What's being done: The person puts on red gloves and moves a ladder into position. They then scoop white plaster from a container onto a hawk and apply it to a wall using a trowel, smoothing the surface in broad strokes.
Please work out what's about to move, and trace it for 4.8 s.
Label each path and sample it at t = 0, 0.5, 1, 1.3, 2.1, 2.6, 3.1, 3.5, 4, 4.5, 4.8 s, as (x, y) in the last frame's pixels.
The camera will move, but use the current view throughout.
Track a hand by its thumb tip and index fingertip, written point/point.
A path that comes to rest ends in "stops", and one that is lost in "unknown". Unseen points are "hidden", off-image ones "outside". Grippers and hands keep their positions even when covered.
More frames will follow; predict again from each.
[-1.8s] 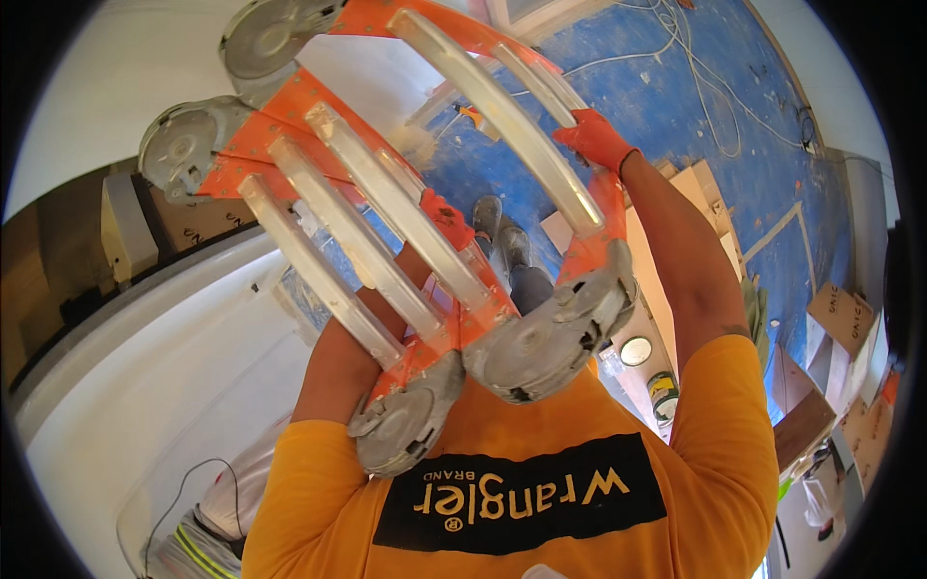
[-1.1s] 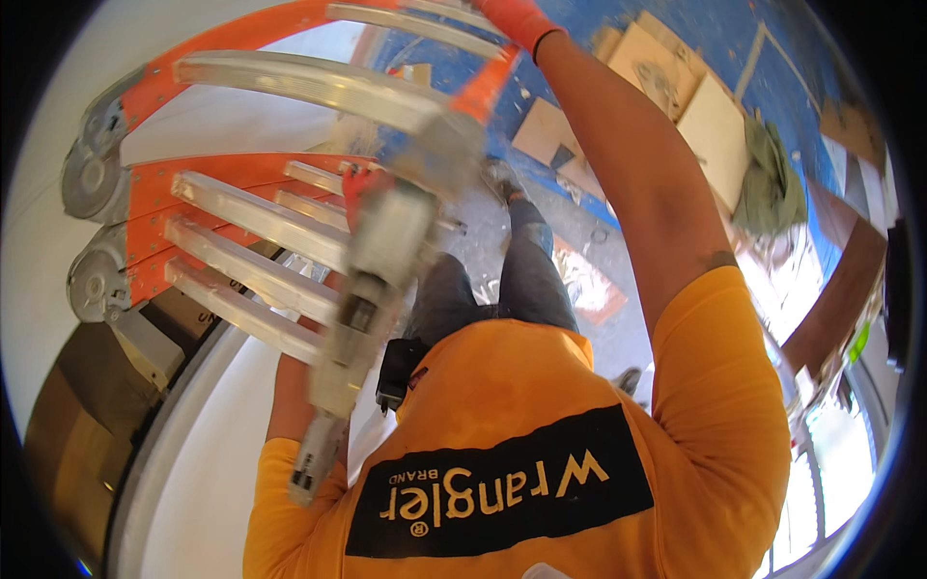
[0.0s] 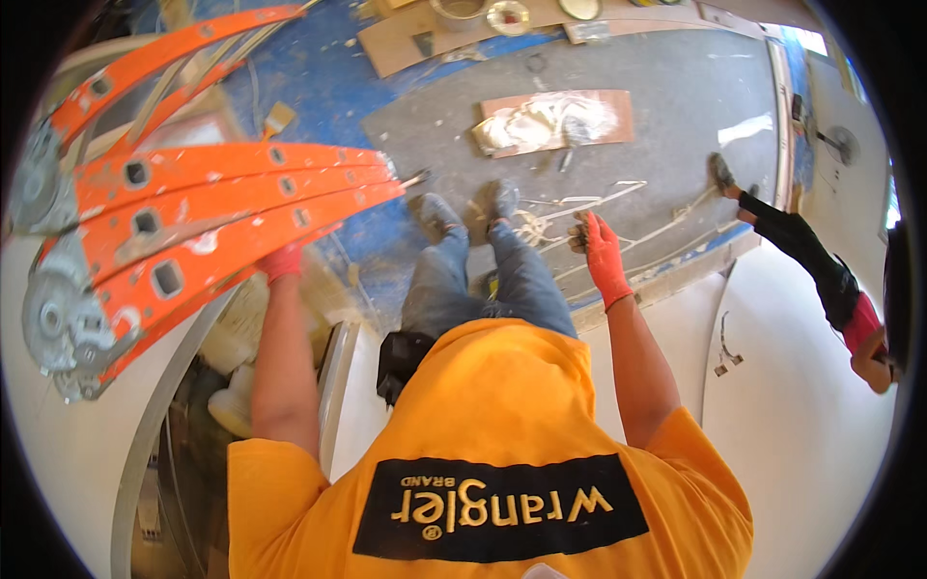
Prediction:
orange folding ladder: (181, 195) (206, 231) stops
metal putty knife with dark handle: (574, 136) (574, 136) (574, 136) (584, 144) (610, 129) (552, 133) (563, 121) (558, 143) (563, 127) stops
wide metal hawk blade with white plaster: (495, 138) (495, 138) (495, 138) (497, 136) (517, 118) (560, 133) (548, 148) (542, 156) (545, 162) stops
left hand: (286, 225)/(271, 212) (309, 240)/(298, 235) (445, 148)/(446, 156) (455, 139)/(454, 145) (452, 114)/(454, 116) (487, 147)/(490, 152) (493, 156)/(499, 159) (497, 159)/(504, 165) (510, 178)/(508, 162) (503, 186)/(511, 157) (509, 187)/(512, 163)
right hand: (588, 219)/(574, 221) (611, 236)/(602, 240) (569, 155)/(575, 166) (582, 164)/(580, 166) (619, 135)/(626, 136) (556, 145)/(560, 142) (572, 146)/(567, 131) (565, 163)/(558, 145) (571, 152)/(564, 135) stops

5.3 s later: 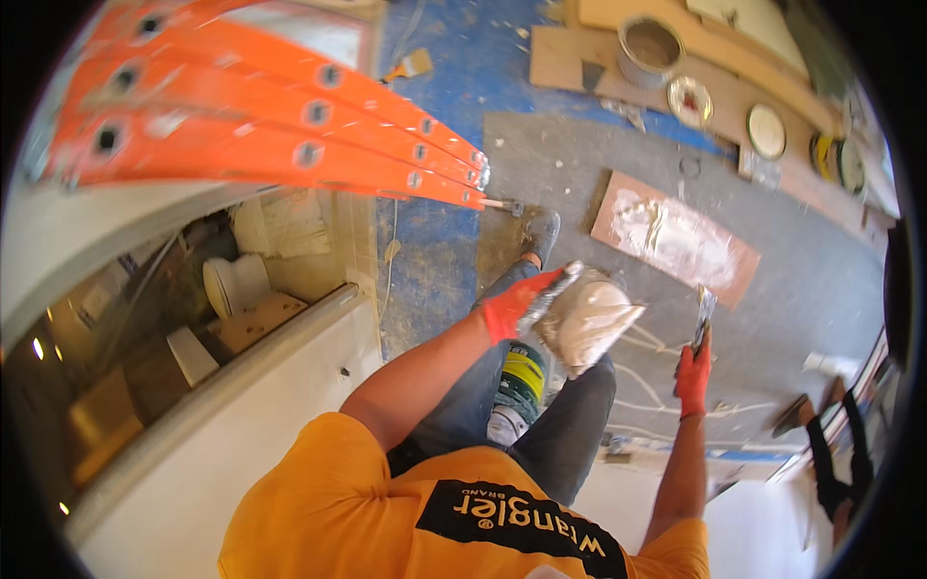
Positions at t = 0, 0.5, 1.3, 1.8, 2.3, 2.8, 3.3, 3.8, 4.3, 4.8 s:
orange folding ladder: (246, 109) (246, 109) (246, 109) (246, 109) (229, 89) (224, 96) (233, 76) (255, 78) (227, 113) (231, 101)
wide metal hawk blade with white plaster: (585, 318) (289, 347) (115, 257) (64, 216) (64, 191) (66, 164) (69, 135) (81, 112) (75, 151) (78, 114)
left hand: (555, 283)/(575, 270) (249, 335)/(274, 309) (105, 262)/(108, 236) (55, 247)/(63, 218) unknown

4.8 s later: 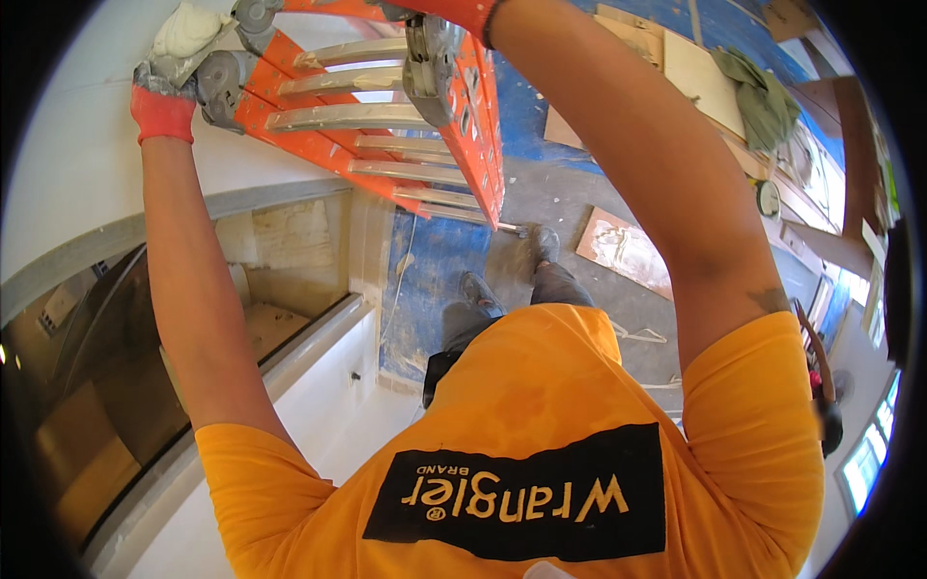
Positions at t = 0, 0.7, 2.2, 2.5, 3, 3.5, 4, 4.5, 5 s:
orange folding ladder: (377, 109) (408, 100) (408, 100) (408, 100) (408, 100) hidden hidden hidden hidden
wide metal hawk blade with white plaster: (188, 38) (205, 60) (256, 93) (238, 61) (121, 40) hidden hidden hidden hidden
left hand: (149, 59)/(161, 43) (191, 75)/(160, 64) (250, 124)/(214, 102) (205, 75)/(221, 65) (81, 76)/(117, 44) unknown
right hand: outside outside outside (414, 15)/outside outside unknown

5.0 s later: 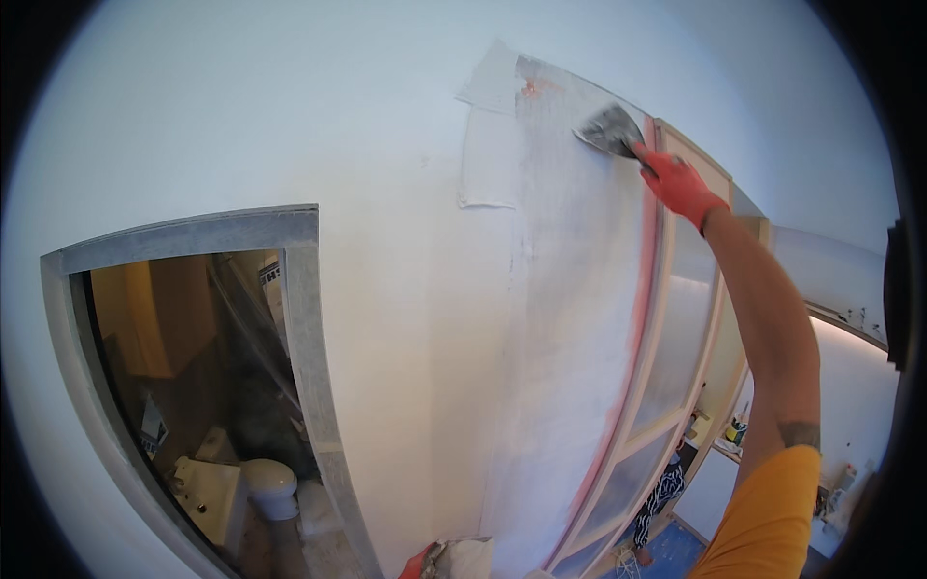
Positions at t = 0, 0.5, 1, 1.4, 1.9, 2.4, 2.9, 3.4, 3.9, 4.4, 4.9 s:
metal putty knife with dark handle: (614, 133) (477, 48) (490, 266) (494, 56) (473, 165) (470, 56) (467, 251) (498, 53) (471, 141) (461, 415) (472, 33)
wide metal hawk blade with white plaster: hidden hidden outside (490, 574) outside outside outside outside outside outside (495, 578)
right hand: (634, 165)/(617, 138) (514, 104)/(503, 89) (521, 318)/(510, 288) (515, 101)/(510, 80) (487, 205)/(493, 162) (485, 91)/(488, 70) (463, 327)/(469, 282) (501, 90)/(506, 75) (480, 188)/(482, 162) (461, 473)/(461, 441) (474, 72)/(479, 64)

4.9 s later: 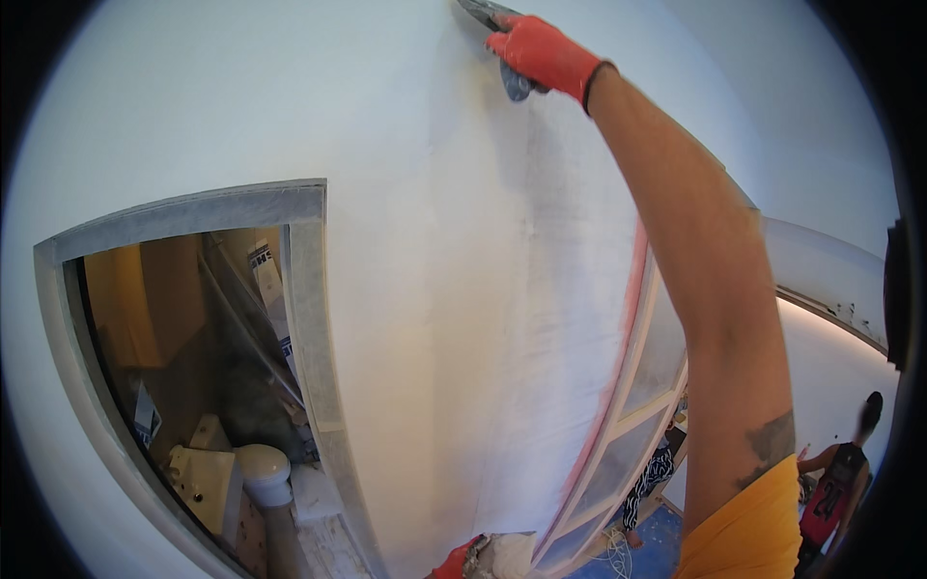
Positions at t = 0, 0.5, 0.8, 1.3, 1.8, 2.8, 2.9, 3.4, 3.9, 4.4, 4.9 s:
metal putty knife with dark handle: (490, 14) (461, 235) (469, 413) (537, 499) (530, 109) (466, 336) (461, 378) (523, 506) (534, 537) (532, 542) (588, 520)
wide metal hawk blade with white plaster: (504, 556) (498, 568) (492, 567) (493, 508) (459, 508) (459, 542) (455, 542) (435, 552) (466, 535) (512, 487) (538, 552)
left hand: (485, 541)/(500, 539) (484, 547)/(500, 547) (471, 544)/(493, 544) (472, 482)/(505, 471) (420, 494)/(444, 482) (421, 531)/(444, 519) (423, 538)/(439, 524) (406, 535)/(425, 525) (442, 526)/(459, 512) (474, 488)/(491, 468) (493, 549)/(515, 529)
right hand: (491, 52)/(495, 45) (483, 311)/(478, 273) (511, 473)/(496, 440) (575, 545)/(566, 508) (555, 184)/(558, 142) (493, 397)/(467, 377) (489, 426)/(458, 413) (531, 552)/(533, 521) (557, 567)/(554, 545) outside/(546, 565) (589, 565)/(592, 544)

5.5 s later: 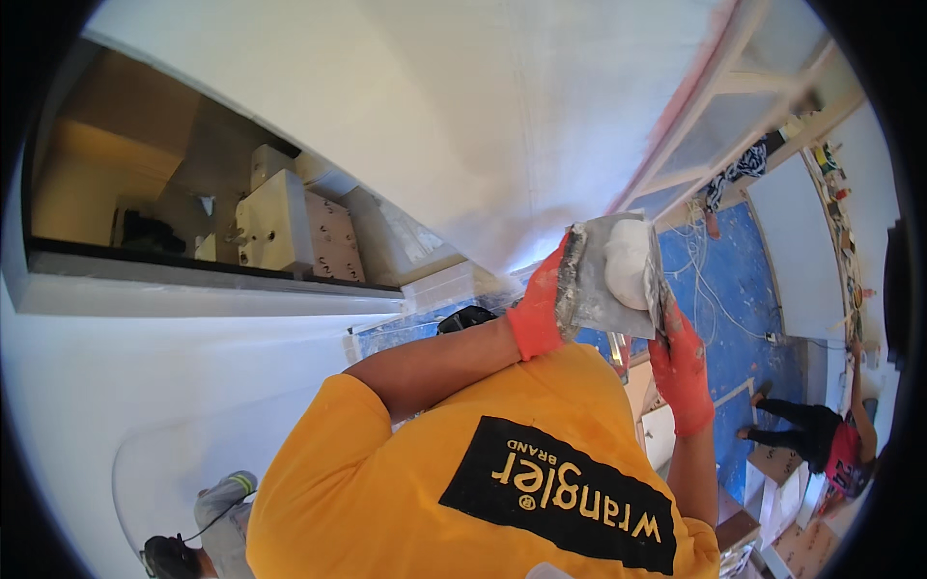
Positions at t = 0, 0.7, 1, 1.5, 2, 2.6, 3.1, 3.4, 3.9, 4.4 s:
metal putty knife with dark handle: (658, 289) (629, 232) (791, 111) hidden hidden (682, 209) (617, 324) (616, 354) (631, 350) (626, 351)
wide metal hawk blade with white plaster: (614, 275) (642, 145) (518, 132) (557, 185) (556, 188) (498, 267) (507, 263) (529, 271) (527, 275) (534, 283)
left hand: (573, 233)/(607, 228) (591, 122)/(601, 100) (450, 95)/(503, 71) (519, 152)/(559, 149) (518, 159)/(555, 160) (470, 227)/(501, 227) (496, 237)/(506, 245) (517, 246)/(523, 248) (515, 249)/(519, 251) (516, 259)/(524, 261)
right hand: (656, 334)/(661, 297) (621, 310)/(631, 269) (788, 168)/(766, 121) unknown

